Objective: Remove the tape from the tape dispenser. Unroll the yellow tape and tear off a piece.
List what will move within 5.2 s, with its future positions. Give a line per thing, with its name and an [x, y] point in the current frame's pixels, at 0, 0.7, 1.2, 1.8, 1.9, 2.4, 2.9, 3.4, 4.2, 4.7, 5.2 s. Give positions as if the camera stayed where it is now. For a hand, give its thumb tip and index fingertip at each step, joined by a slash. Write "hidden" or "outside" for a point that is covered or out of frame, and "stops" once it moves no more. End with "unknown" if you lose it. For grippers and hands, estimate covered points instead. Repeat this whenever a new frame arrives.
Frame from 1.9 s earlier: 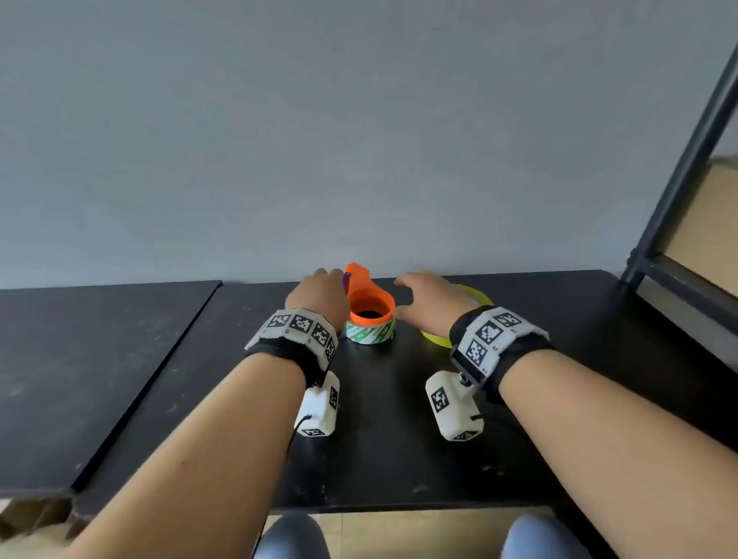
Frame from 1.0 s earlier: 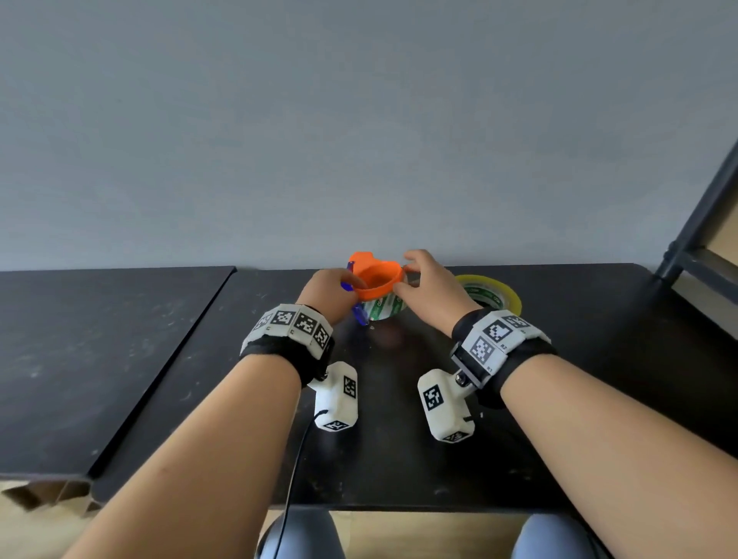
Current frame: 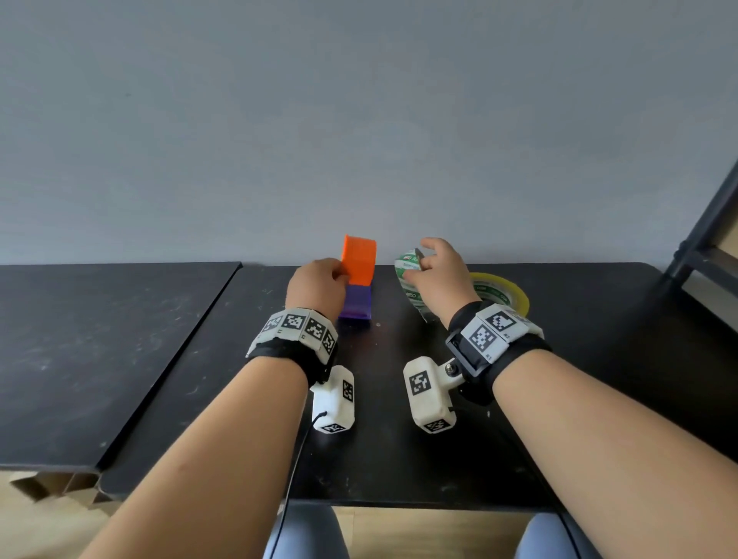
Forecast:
orange and blue tape dispenser: [359, 277] [377, 298] [346, 278] stops
green and white used tape roll: [411, 280] [429, 243] [559, 283] [570, 317] [566, 325] [591, 306] stops
yellow tape roll: [496, 295] [496, 295] [496, 295] [496, 295] [496, 295] [479, 305] [472, 296] [453, 286] [471, 280] [467, 281] [463, 279]
left hand: [342, 276]/[348, 277] [364, 284]/[378, 279] [490, 284]/[501, 274] [484, 284]/[489, 285] [470, 288]/[476, 288] [443, 301]/[445, 297] [437, 282]/[430, 297] [444, 267]/[441, 276] [479, 283]/[468, 261] [468, 273]/[456, 260] [462, 250]/[453, 256]
right hand: [406, 270]/[421, 241] [454, 267]/[432, 243] [590, 300]/[562, 275] [590, 301]/[567, 297] [570, 293]/[552, 276] [492, 318]/[477, 296] [492, 314]/[474, 305] [469, 318]/[460, 292] [489, 266]/[478, 266] [483, 278]/[475, 284] [478, 277]/[468, 284]

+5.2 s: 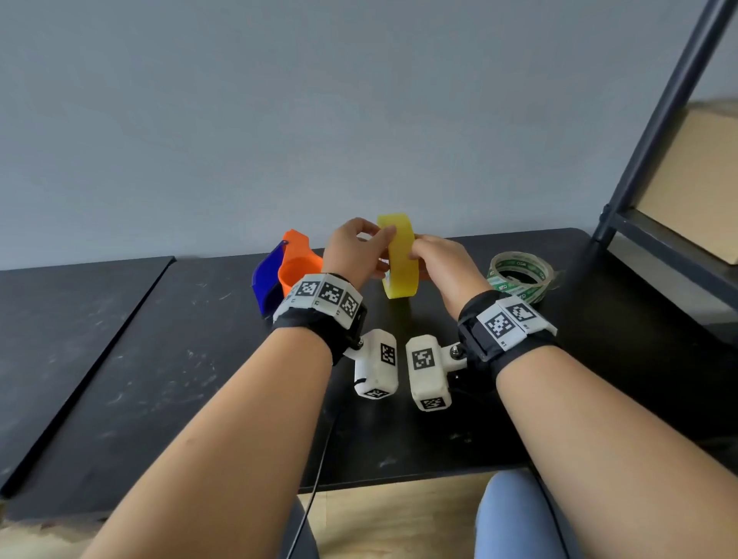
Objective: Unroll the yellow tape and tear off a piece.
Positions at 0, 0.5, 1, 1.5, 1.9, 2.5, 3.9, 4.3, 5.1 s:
yellow tape roll: [399, 256] [396, 247] [393, 238] [396, 226] [384, 205] [388, 193] [383, 195] [386, 195] [379, 197]
left hand: [393, 226]/[385, 233] [388, 242]/[383, 227] [388, 241]/[385, 215] [393, 217]/[392, 207] [372, 186]/[375, 184] [384, 190]/[377, 172] [378, 184]/[370, 162] [382, 188]/[372, 168] [375, 179]/[357, 165]
right hand: [410, 252]/[404, 260] [406, 244]/[412, 259] [399, 237]/[395, 246] [404, 224]/[402, 226] [389, 196]/[388, 208] [391, 193]/[394, 205] [388, 185]/[384, 199] [391, 194]/[395, 204] [387, 186]/[383, 192]

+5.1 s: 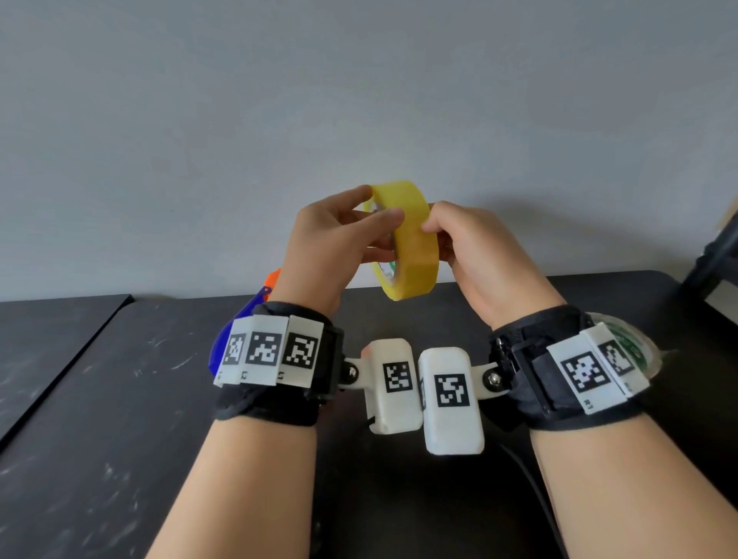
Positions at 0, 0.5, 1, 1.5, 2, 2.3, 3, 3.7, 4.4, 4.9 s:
yellow tape roll: [406, 240] [405, 240] [407, 244] [408, 245] [407, 250] [407, 251] [406, 250] [402, 255] [394, 256] [389, 262]
left hand: [399, 210]/[371, 186] [398, 213]/[369, 188] [414, 229]/[380, 181] [415, 236]/[374, 190] [420, 240]/[378, 188] [417, 247]/[378, 195] [409, 248]/[377, 194] [398, 225]/[401, 219] [396, 259]/[401, 219] [388, 255]/[399, 228]
right hand: [417, 222]/[409, 227] [422, 251]/[401, 250] [415, 236]/[416, 250] [425, 255]/[407, 254] [417, 251]/[424, 252] [420, 253]/[413, 259] [415, 254]/[394, 253] [423, 254]/[421, 211] [417, 231]/[417, 233] [419, 233]/[418, 242]

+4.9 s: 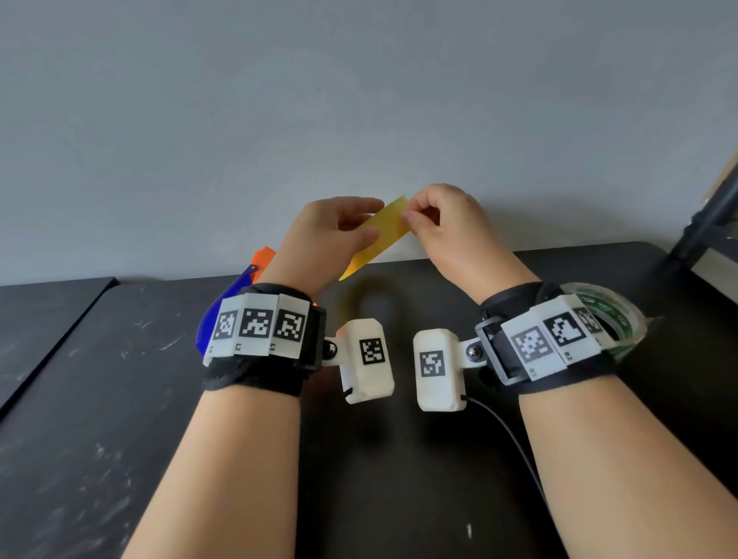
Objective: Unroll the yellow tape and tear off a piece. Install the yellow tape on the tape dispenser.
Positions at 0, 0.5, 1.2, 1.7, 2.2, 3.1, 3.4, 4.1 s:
orange and blue tape dispenser: [242, 282] [242, 282] [242, 282] [242, 282] [242, 282] [242, 282] [242, 282] [283, 309]
yellow tape roll: [377, 236] [383, 245] [383, 251] [376, 252] [379, 263] [377, 291] [382, 305] [343, 318]
left hand: [375, 228]/[386, 201] [383, 209]/[398, 194] [387, 229]/[396, 195] [389, 234]/[399, 203] [392, 207]/[395, 208] [366, 221]/[371, 225] [356, 229]/[361, 232] [264, 319]/[263, 301]
right hand: [407, 206]/[406, 215] [417, 197]/[415, 197] [420, 196]/[418, 194] [420, 186]/[422, 183] [427, 179]/[425, 173] [389, 238]/[387, 271] [366, 260]/[373, 283] [314, 283]/[337, 292]

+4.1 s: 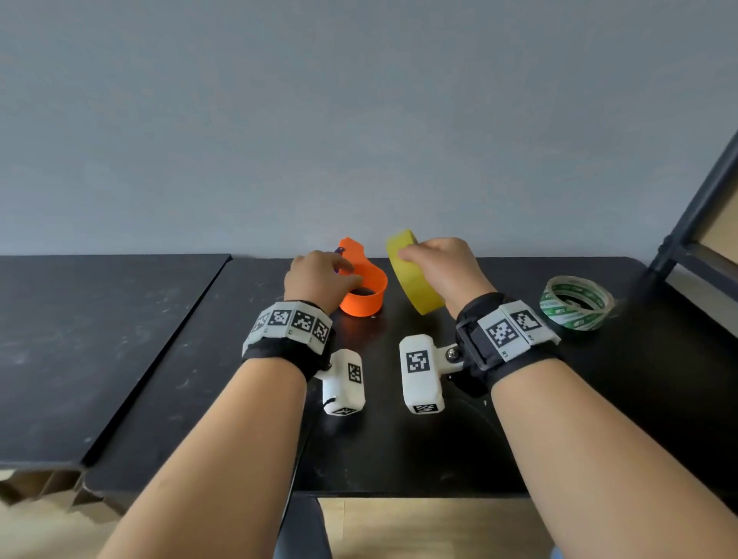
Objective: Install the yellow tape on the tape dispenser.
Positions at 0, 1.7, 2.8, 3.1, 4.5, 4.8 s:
orange and blue tape dispenser: [359, 280] [420, 289] [428, 308] stops
yellow tape roll: [414, 273] [472, 279] [440, 247] [429, 247] [446, 249] [439, 252]
left hand: [358, 276]/[355, 267] [394, 293]/[401, 284] [416, 245]/[410, 212] [414, 244]/[408, 201] [425, 247]/[430, 210] [403, 248]/[415, 211]
right hand: [398, 251]/[411, 257] [459, 261]/[472, 275] [491, 228]/[472, 221] [465, 238]/[456, 218] [490, 227]/[482, 231] [499, 228]/[489, 235]

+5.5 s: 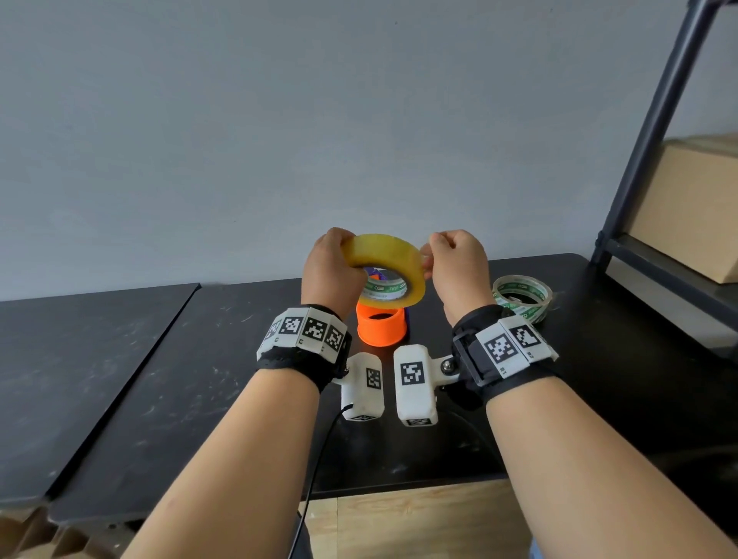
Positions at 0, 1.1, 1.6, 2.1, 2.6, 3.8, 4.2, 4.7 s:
orange and blue tape dispenser: [383, 316] [383, 316] [382, 320] [378, 319] [381, 320] [383, 298] [381, 300] [388, 293]
yellow tape roll: [384, 271] [380, 265] [373, 268] [369, 276] [372, 273] [378, 321] [378, 323] [377, 312]
left hand: [350, 270]/[353, 239] [362, 263]/[353, 262] [365, 265]/[358, 290] [351, 266]/[347, 289] [354, 261]/[348, 283] [360, 303]/[332, 329] [357, 304]/[338, 329] [376, 278]/[340, 283]
right hand: [437, 234]/[424, 244] [439, 243]/[437, 226] [416, 311]/[404, 303] [415, 297]/[408, 292] [422, 246]/[416, 278] [398, 293]/[410, 279] [384, 307]/[404, 303] [395, 306]/[404, 309]

